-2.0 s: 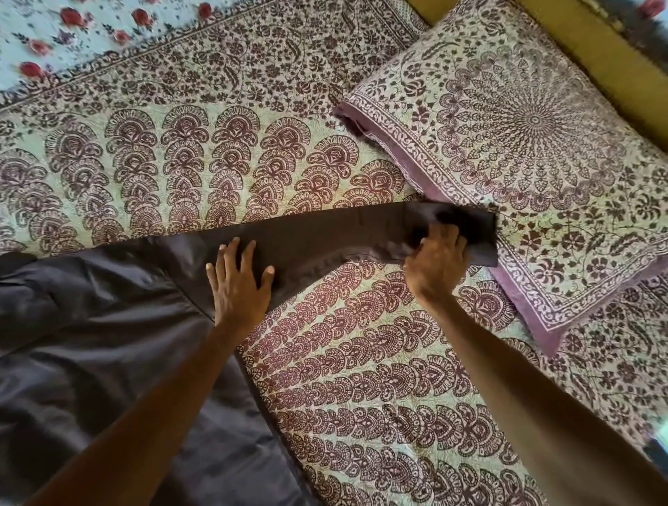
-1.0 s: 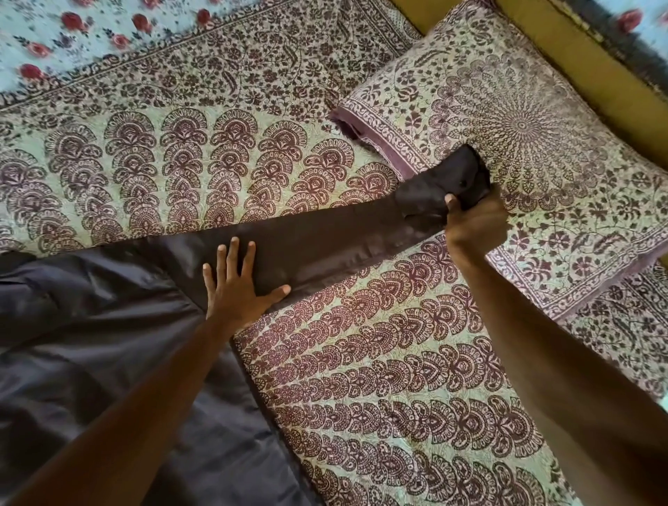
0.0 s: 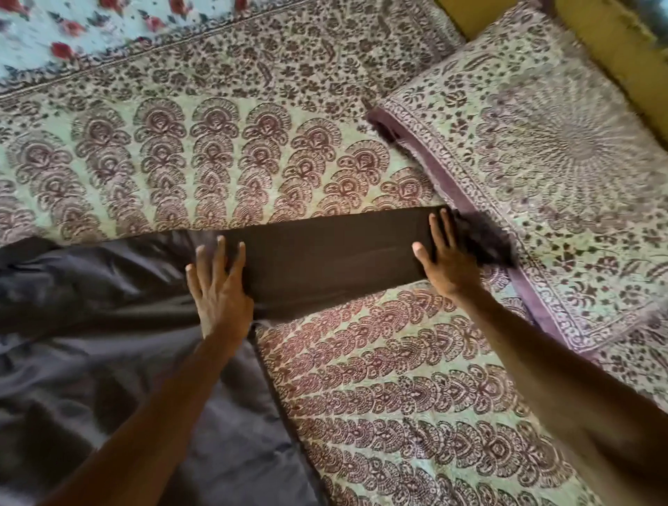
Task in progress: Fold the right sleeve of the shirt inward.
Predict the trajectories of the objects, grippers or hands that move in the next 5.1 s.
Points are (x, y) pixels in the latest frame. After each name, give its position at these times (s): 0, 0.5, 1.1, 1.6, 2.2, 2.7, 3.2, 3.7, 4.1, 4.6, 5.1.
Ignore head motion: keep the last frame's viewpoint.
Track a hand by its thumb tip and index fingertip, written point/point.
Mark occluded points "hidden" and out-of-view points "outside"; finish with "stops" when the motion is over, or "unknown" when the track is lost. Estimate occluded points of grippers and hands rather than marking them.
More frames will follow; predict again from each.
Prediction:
dark brown long-sleeved shirt: (125, 376) (175, 360) (125, 383) (153, 442) (68, 481) (51, 492) outside outside outside outside (23, 505)
left hand: (241, 297)/(240, 245) (336, 286)/(306, 240) (316, 279)/(303, 240) (194, 261)/(189, 220) (87, 257)/(86, 248) (24, 307)/(9, 282) outside outside outside (166, 453)/(173, 423) (192, 395)/(200, 348)
right hand: (416, 244)/(435, 218) (458, 239)/(468, 220) (413, 277)/(416, 262) (244, 367)/(267, 362) (126, 463)/(142, 404) outside/(81, 440) outside outside outside (303, 419)/(307, 395) (371, 304)/(374, 291)

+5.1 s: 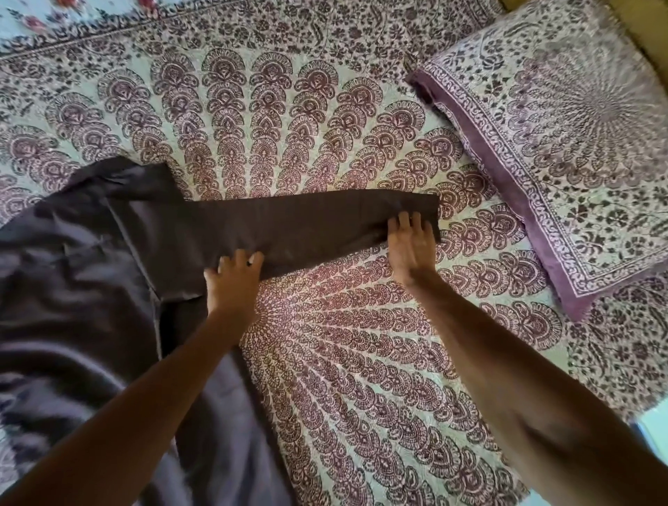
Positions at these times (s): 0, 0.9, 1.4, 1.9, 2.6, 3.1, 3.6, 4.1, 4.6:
dark brown long-sleeved shirt: (120, 349) (134, 412) (141, 396) (144, 378) (142, 366) (135, 348) (127, 366) (142, 322) (139, 380)
left hand: (242, 298)/(251, 260) (95, 367)/(103, 330) (106, 349)/(94, 335) (154, 398)/(126, 388) (117, 271)/(120, 277) (131, 264)/(133, 273) (153, 297)/(149, 264) (158, 380)/(147, 341) outside/(189, 488)
right hand: (398, 241)/(402, 230) outside outside/(274, 474) outside (175, 252)/(190, 254) (160, 190)/(168, 195) (154, 168)/(174, 163) (198, 376)/(217, 336) outside/(256, 492)

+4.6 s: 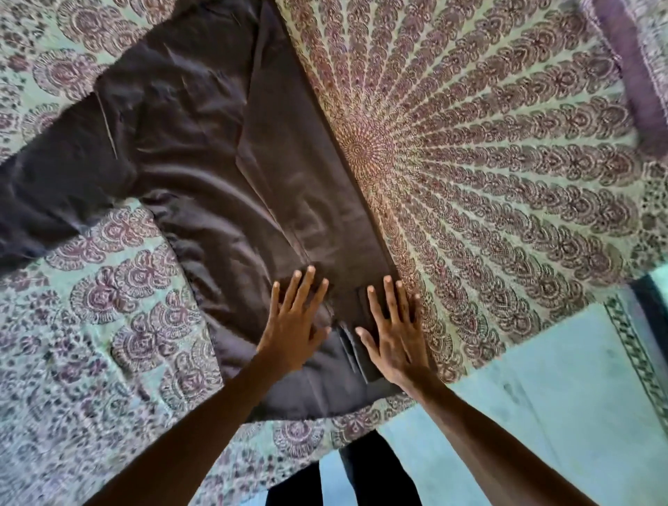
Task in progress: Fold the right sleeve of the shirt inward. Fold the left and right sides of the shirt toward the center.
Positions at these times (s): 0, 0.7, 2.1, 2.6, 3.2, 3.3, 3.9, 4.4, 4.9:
dark brown long-sleeved shirt: (266, 203) (269, 228) (245, 206) (288, 186) (295, 172) (292, 179) (299, 220) (311, 227) (302, 227)
left hand: (325, 330)/(321, 283) (245, 384)/(235, 382) (115, 109)/(84, 99) (183, 36)/(168, 45) (207, 48)/(186, 25) (216, 84)/(209, 63) (303, 305)/(303, 278) (329, 391)/(314, 359) (325, 419)/(328, 397)
right hand: (361, 326)/(375, 288) (297, 362)/(295, 346) (147, 216)/(158, 216) (245, 175)/(247, 183) (283, 181)/(292, 198) (285, 195)/(299, 217) (344, 355)/(363, 349) (344, 372)/(358, 378) (351, 373)/(361, 378)

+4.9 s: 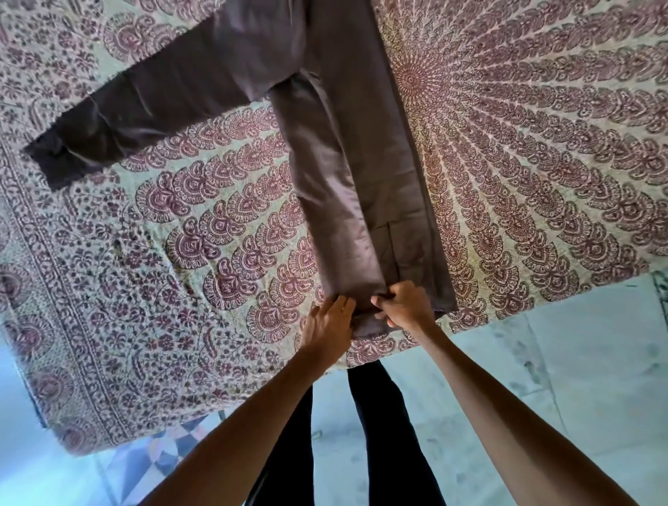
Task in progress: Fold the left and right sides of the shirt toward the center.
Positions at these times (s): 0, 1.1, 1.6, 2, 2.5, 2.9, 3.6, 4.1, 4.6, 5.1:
dark brown long-sleeved shirt: (344, 151) (325, 80) (306, 97) (323, 134) (339, 135) (345, 137) (344, 142) (324, 103) (318, 80) (315, 81)
left hand: (343, 335)/(348, 316) (129, 120)/(98, 97) (191, 162)/(203, 161) (304, 214)/(311, 217) (323, 242)/(331, 241) (345, 278)/(342, 266) (308, 168)/(300, 174) outside outside outside
right hand: (373, 298)/(382, 305) (175, 102)/(185, 112) (219, 116)/(223, 123) (313, 41)/(334, 40) (339, 211)/(364, 215) (376, 262)/(388, 258) (365, 162)/(383, 145) (320, 16)/(322, 4) (301, 8)/(309, 2) outside/(312, 1)

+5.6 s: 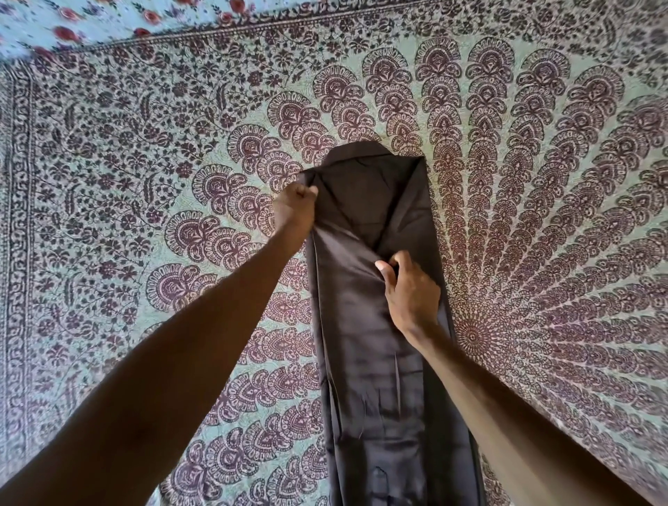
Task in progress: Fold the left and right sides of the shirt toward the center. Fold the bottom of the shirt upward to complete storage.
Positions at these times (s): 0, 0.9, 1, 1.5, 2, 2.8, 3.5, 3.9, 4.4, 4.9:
dark brown long-sleeved shirt: (376, 329) (374, 330) (373, 331) (375, 328) (373, 337) (382, 338) (392, 374) (400, 410) (403, 427) (399, 420)
left hand: (313, 190)/(312, 197) (297, 173)/(304, 166) (292, 168)/(297, 164) (308, 239)/(311, 242) (310, 215)/(293, 201) (334, 236)/(323, 199) outside outside outside outside
right hand: (380, 261)/(394, 267) (380, 257)/(388, 268) (378, 257)/(387, 268) (375, 254)/(382, 255) (360, 281)/(368, 258) (346, 339)/(361, 299) outside outside outside outside

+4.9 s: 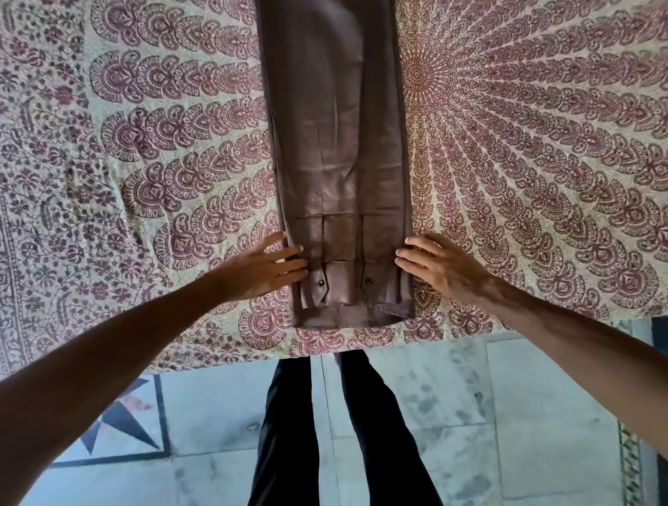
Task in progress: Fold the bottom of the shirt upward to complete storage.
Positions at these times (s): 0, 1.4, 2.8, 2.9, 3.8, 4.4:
dark brown long-sleeved shirt: (339, 130) (328, 23) outside outside outside outside
left hand: (268, 279)/(299, 268) (273, 50)/(267, 69) outside outside outside outside
right hand: (426, 263)/(402, 257) (395, 40)/(400, 64) outside outside outside outside

